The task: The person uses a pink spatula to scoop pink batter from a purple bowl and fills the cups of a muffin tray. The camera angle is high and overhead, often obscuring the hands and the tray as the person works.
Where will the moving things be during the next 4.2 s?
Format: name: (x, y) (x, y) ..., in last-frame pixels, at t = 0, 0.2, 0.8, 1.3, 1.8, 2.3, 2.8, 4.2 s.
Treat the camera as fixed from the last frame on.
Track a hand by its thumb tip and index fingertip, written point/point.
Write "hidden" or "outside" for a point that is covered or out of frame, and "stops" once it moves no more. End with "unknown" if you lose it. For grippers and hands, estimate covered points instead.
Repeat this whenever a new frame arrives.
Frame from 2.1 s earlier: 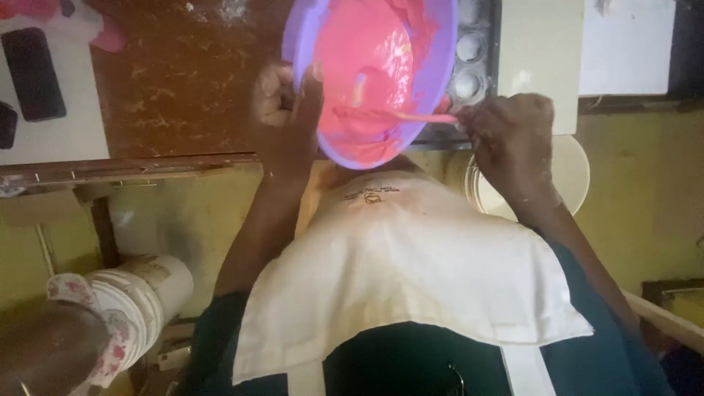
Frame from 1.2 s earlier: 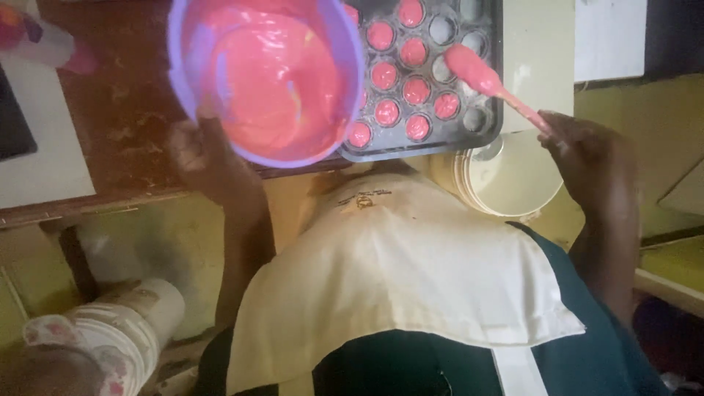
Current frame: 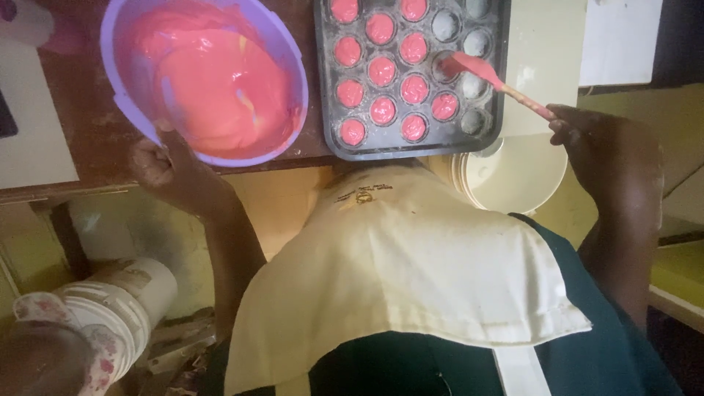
purple mixing bowl: (204, 70) (205, 70) (203, 70) (203, 71) (204, 71) (205, 71) (205, 72) (224, 61)
pink spatula: (504, 87) (505, 86) (505, 83) (505, 78) (506, 79) (507, 77) (509, 78) (482, 102)
right hand: (560, 124)/(550, 112) (566, 120)/(551, 111) (566, 123)/(552, 110) (572, 120)/(548, 105) (570, 119)/(547, 110) (573, 121)/(550, 108) (574, 121)/(551, 107) (525, 146)/(516, 134)

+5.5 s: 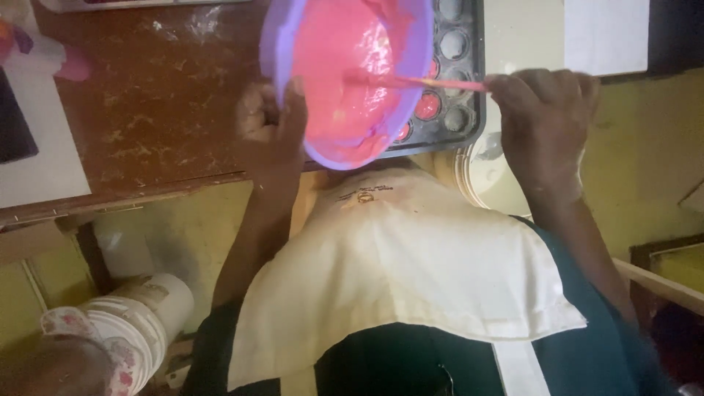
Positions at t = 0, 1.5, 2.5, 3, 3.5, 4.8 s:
purple mixing bowl: (348, 66) (190, 90) (197, 92) stops
pink spatula: (416, 82) (465, 34) (464, 29) (466, 27) (469, 24) (471, 19)
left hand: (296, 85)/(287, 118) (147, 142)/(162, 173) (152, 139)/(167, 166) stops
right hand: (492, 82)/(489, 87) (532, 63)/(521, 60) (532, 43)/(520, 57) (534, 41)/(527, 69) (547, 51)/(536, 70) (548, 46)/(537, 64)

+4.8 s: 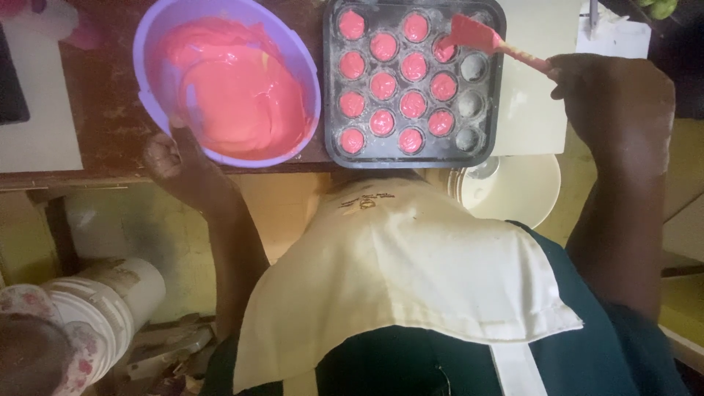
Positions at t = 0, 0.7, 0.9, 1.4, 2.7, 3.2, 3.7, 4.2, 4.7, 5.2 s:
purple mixing bowl: (227, 78) (227, 78) (227, 78) (229, 76) (196, 104) (187, 122) (203, 121) (240, 109) (288, 91) (322, 91)
pink spatula: (502, 45) (504, 46) (505, 45) (504, 47) (503, 59) (493, 77) (494, 83) (497, 83) (492, 82) (510, 79)
left hand: (174, 121)/(180, 151) (174, 123)/(181, 145) (173, 123)/(182, 149) (177, 119)/(183, 149) (136, 154)/(144, 167) (123, 170)/(134, 195) (142, 169)/(158, 196) (181, 163)/(190, 183) (227, 144)/(229, 160) (258, 136)/(263, 161)
right hand: (573, 83)/(559, 98) (574, 89)/(556, 92) (570, 93)/(562, 107) (572, 84)/(558, 114) (556, 117)/(538, 124) (514, 120)/(517, 127) (520, 120)/(515, 142) (530, 121)/(516, 137) (538, 121)/(517, 139) (547, 119)/(523, 135)

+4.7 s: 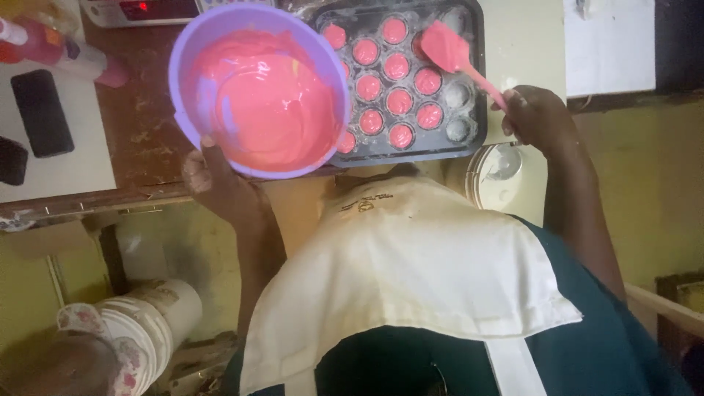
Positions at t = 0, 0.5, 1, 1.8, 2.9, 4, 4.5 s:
purple mixing bowl: (260, 91) (291, 88) (359, 81) (372, 66) (237, 96) stops
pink spatula: (464, 66) (480, 60) (432, 91) (403, 145) (507, 68) (512, 61) (512, 58)
left hand: (207, 141)/(213, 156) (235, 132)/(244, 156) (289, 86)/(287, 110) (306, 80)/(301, 110) (188, 138)/(199, 159) (191, 139)/(202, 153) (192, 136)/(205, 160)
right hand: (514, 97)/(499, 119) (521, 93)/(505, 114) (511, 76)/(497, 82) (455, 148)/(443, 156) (563, 94)/(565, 108) (577, 94)/(583, 114) (574, 90)/(582, 108)

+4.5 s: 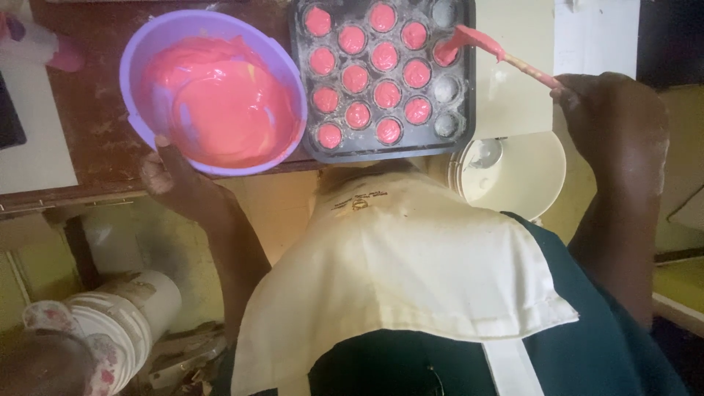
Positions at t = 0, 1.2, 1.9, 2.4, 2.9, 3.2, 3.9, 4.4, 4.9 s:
purple mixing bowl: (213, 92) (213, 91) (215, 88) (208, 72) (255, 64) (286, 62) (407, 77) (395, 67) (318, 50)
pink spatula: (505, 56) (505, 51) (494, 62) (482, 83) (480, 83) (478, 80) (457, 63) (416, 121) (458, 81)
left hand: (162, 139)/(178, 163) (161, 135)/(176, 159) (162, 132)/(177, 158) (150, 132)/(167, 155) (186, 112)/(205, 130) (220, 94)/(232, 121) (347, 107)/(323, 140) (333, 84)/(319, 119) (254, 83)/(258, 103)
right hand: (566, 94)/(572, 112) (566, 86)/(566, 113) (546, 96)/(556, 128) (510, 131)/(510, 124) (508, 129)/(513, 121) (502, 124)/(509, 118) (537, 66)/(523, 75) (475, 130)/(464, 115) (508, 115)/(499, 105)

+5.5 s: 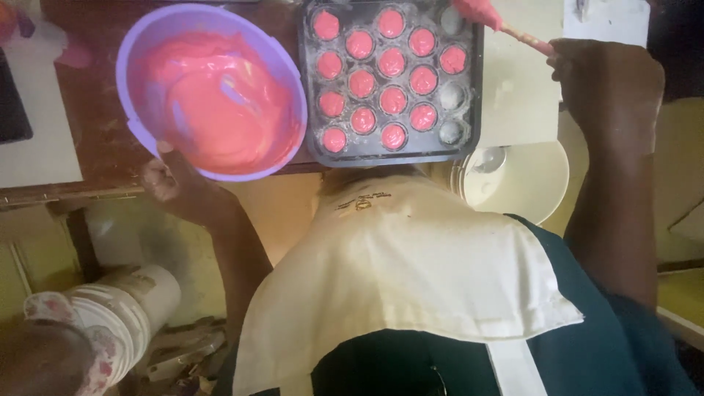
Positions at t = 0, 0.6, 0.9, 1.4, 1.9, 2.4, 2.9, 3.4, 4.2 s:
purple mixing bowl: (211, 92) (227, 101) stops
pink spatula: (500, 25) (502, 20) (508, 17) (509, 14) (512, 8) stops
left hand: (163, 146)/(179, 171) (179, 152)/(192, 176) (180, 148)/(193, 177) stops
right hand: (574, 71)/(558, 88) (558, 44)/(565, 60) (579, 45)/(570, 57) (573, 53)/(577, 51) (593, 44)/(573, 64) (590, 56)/(588, 52) (596, 53)/(590, 55) (594, 44)/(594, 47) (583, 46)/(588, 54)

